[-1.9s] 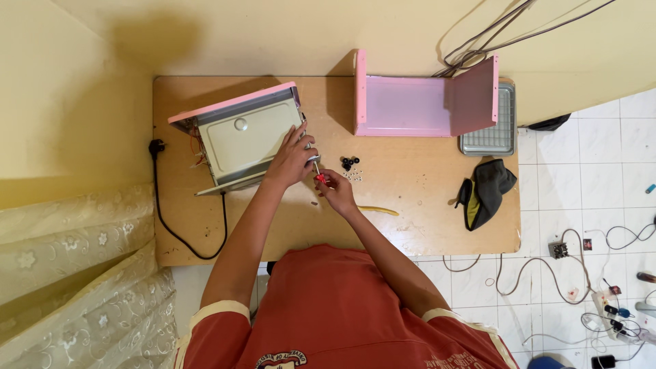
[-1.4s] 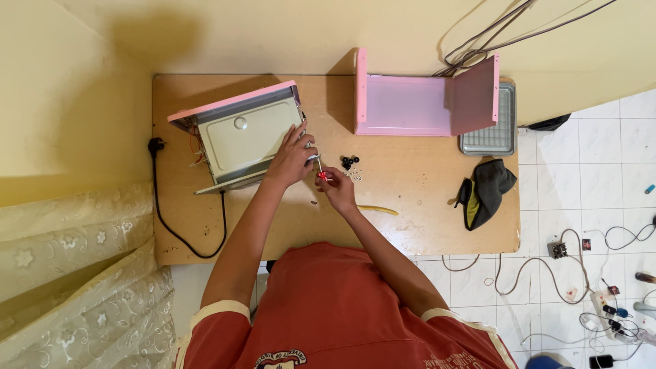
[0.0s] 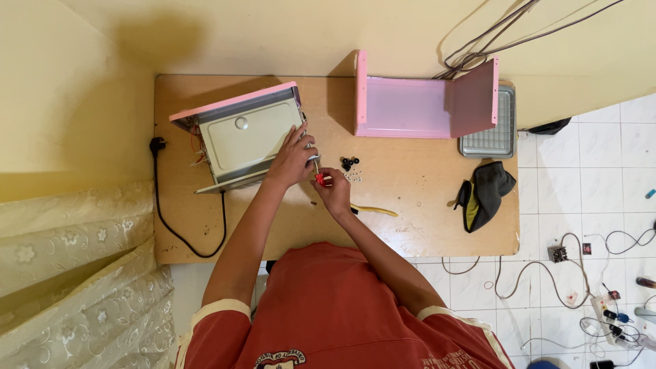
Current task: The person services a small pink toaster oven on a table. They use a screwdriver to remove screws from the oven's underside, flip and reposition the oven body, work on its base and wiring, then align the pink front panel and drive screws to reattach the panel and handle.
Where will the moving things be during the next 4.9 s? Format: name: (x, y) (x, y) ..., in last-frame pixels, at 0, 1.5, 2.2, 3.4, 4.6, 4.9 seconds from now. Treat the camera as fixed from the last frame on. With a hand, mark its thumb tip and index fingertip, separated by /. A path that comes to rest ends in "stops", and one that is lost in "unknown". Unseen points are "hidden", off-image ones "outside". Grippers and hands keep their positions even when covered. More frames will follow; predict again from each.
red-handled screwdriver: (320, 177) (316, 181) (319, 177) (389, 206) (397, 203) (386, 203)
left hand: (309, 163)/(314, 157) (308, 163)/(313, 156) (311, 163)/(314, 156) (352, 180)/(347, 168) (349, 175)/(349, 175) (347, 181)/(341, 180)
right hand: (311, 180)/(318, 169) (319, 171)/(309, 172) (319, 171)/(312, 173) (388, 202)/(383, 204) (396, 201)/(391, 202) (384, 200)/(380, 203)

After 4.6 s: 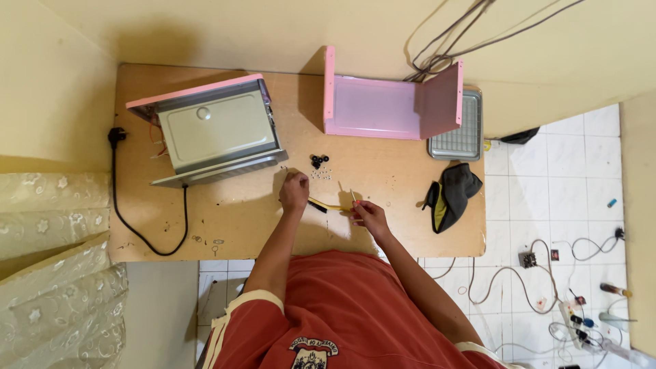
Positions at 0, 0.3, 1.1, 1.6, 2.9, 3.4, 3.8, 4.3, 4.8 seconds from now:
red-handled screwdriver: (356, 203) (345, 203) (313, 200) (309, 200) (313, 175) (283, 155) (284, 154) (276, 146) (275, 147)
left hand: (307, 174)/(307, 173) (304, 179)/(298, 178) (300, 186)/(303, 183) (294, 185)/(294, 181) (237, 177)/(222, 172) (203, 172)/(172, 147) (198, 173)/(174, 148) (166, 181)/(147, 166) (175, 182)/(171, 168)
right hand: (354, 201)/(350, 202) (342, 200)/(339, 203) (310, 200)/(306, 198) (306, 202)/(302, 196) (306, 166)/(309, 185) (275, 139)/(272, 150) (278, 141)/(274, 143) (262, 142)/(271, 135) (253, 162)/(269, 132)

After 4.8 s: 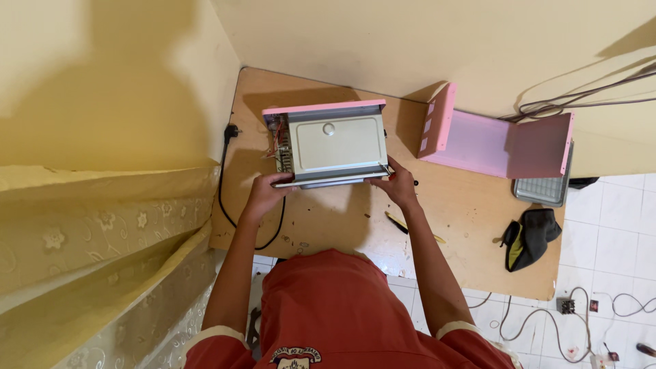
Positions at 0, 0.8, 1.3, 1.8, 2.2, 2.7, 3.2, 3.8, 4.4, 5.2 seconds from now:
toaster oven body with pink front: (330, 145) (320, 143) (314, 158) (311, 151) (310, 149) (312, 143) (311, 131) (310, 126) stops
red-handled screwdriver: (390, 170) (387, 160) (384, 136) (381, 116) (379, 110) (377, 102) (377, 97) (396, 114) (422, 203) (453, 231)
left hand: (294, 188)/(290, 174) (281, 181)/(278, 172) (268, 166)/(266, 164) (265, 143)/(263, 142) (264, 138)/(262, 137) (264, 125)/(262, 123) (263, 108)/(260, 112) (256, 103)/(237, 92) (352, 174)/(352, 170) (410, 204)/(411, 198)
right hand: (368, 182)/(384, 154) (365, 170)/(370, 156) (359, 149)/(375, 153) (357, 125)/(376, 135) (354, 118)/(373, 131) (353, 105)/(370, 122) (356, 89)/(370, 112) (385, 100)/(387, 110) (417, 191)/(408, 195) (445, 225)/(436, 230)

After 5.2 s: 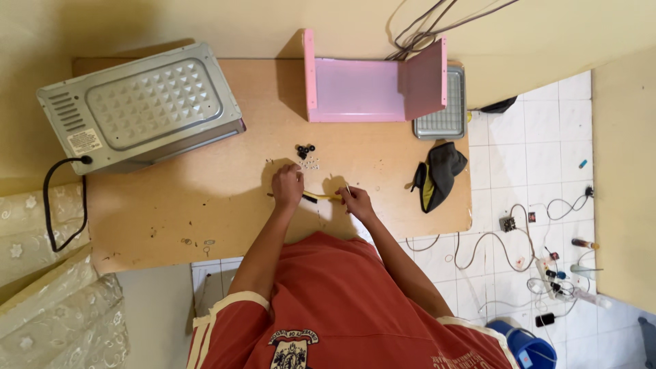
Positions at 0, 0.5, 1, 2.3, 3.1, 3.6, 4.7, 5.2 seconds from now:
red-handled screwdriver: (348, 190) (350, 189) (296, 173) (206, 163) (165, 159) (99, 154) (94, 146) (123, 152)
left hand: (301, 172)/(300, 166) (308, 169)/(307, 167) (271, 173)/(272, 169) (78, 169)/(83, 161) (74, 167)/(79, 159) (79, 166)/(81, 159) stops
right hand: (338, 186)/(334, 192) (338, 184)/(335, 189) (281, 171)/(277, 172) (189, 165)/(190, 166) (139, 163)/(141, 160) (87, 160)/(91, 157) (85, 162)/(87, 151) (105, 159)/(106, 149)

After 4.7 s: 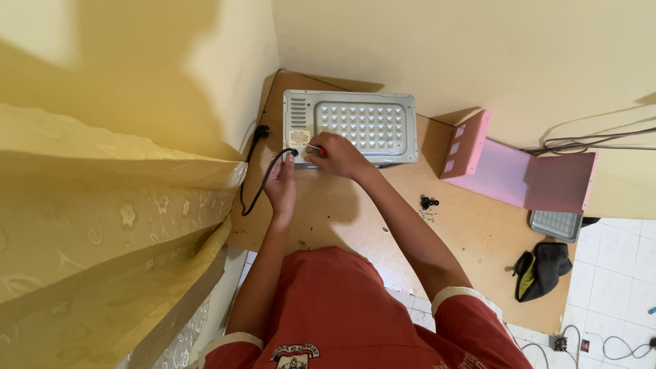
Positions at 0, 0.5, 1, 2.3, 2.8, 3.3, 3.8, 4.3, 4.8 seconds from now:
red-handled screwdriver: (321, 151) (339, 162) (326, 170) (315, 152) (309, 154) hidden hidden hidden (311, 156)
right hand: (309, 160)/(313, 152) (326, 163)/(325, 155) (321, 176)/(319, 161) (307, 156)/(316, 156) (311, 161)/(322, 157) (305, 154)/(318, 154) (312, 163)/(319, 155) (312, 164)/(319, 158) (323, 159)/(319, 154)

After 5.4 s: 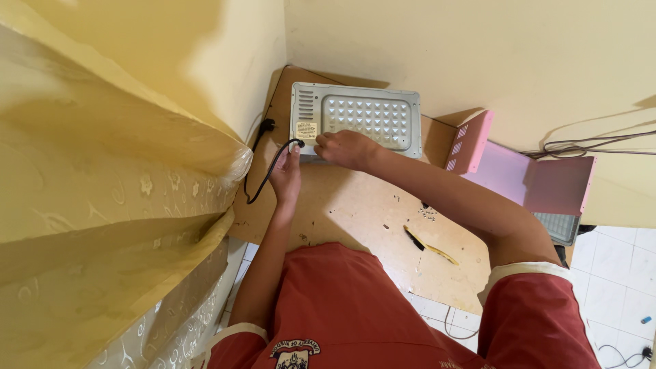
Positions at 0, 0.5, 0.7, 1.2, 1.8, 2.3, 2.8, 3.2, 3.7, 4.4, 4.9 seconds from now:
toaster oven body with pink front: (356, 121) (356, 120) (356, 121) (356, 122) (357, 126) (357, 129) (365, 126) (370, 125) stops
left hand: (296, 147)/(295, 140) (307, 149)/(298, 141) (308, 149)/(299, 141) (308, 153)/(303, 147) (306, 152)/(303, 148) (305, 157)/(303, 150) (320, 159)/(315, 154) (330, 162)/(325, 157) stops
right hand: (333, 153)/(326, 149) (337, 150)/(330, 146) (323, 155)/(331, 146) (337, 153)/(326, 149) (328, 155)/(325, 153) (317, 163)/(326, 162) (345, 162)/(339, 156) (345, 156)/(346, 147) (349, 160)/(339, 162) (336, 158)/(347, 158) (332, 158)/(344, 155)

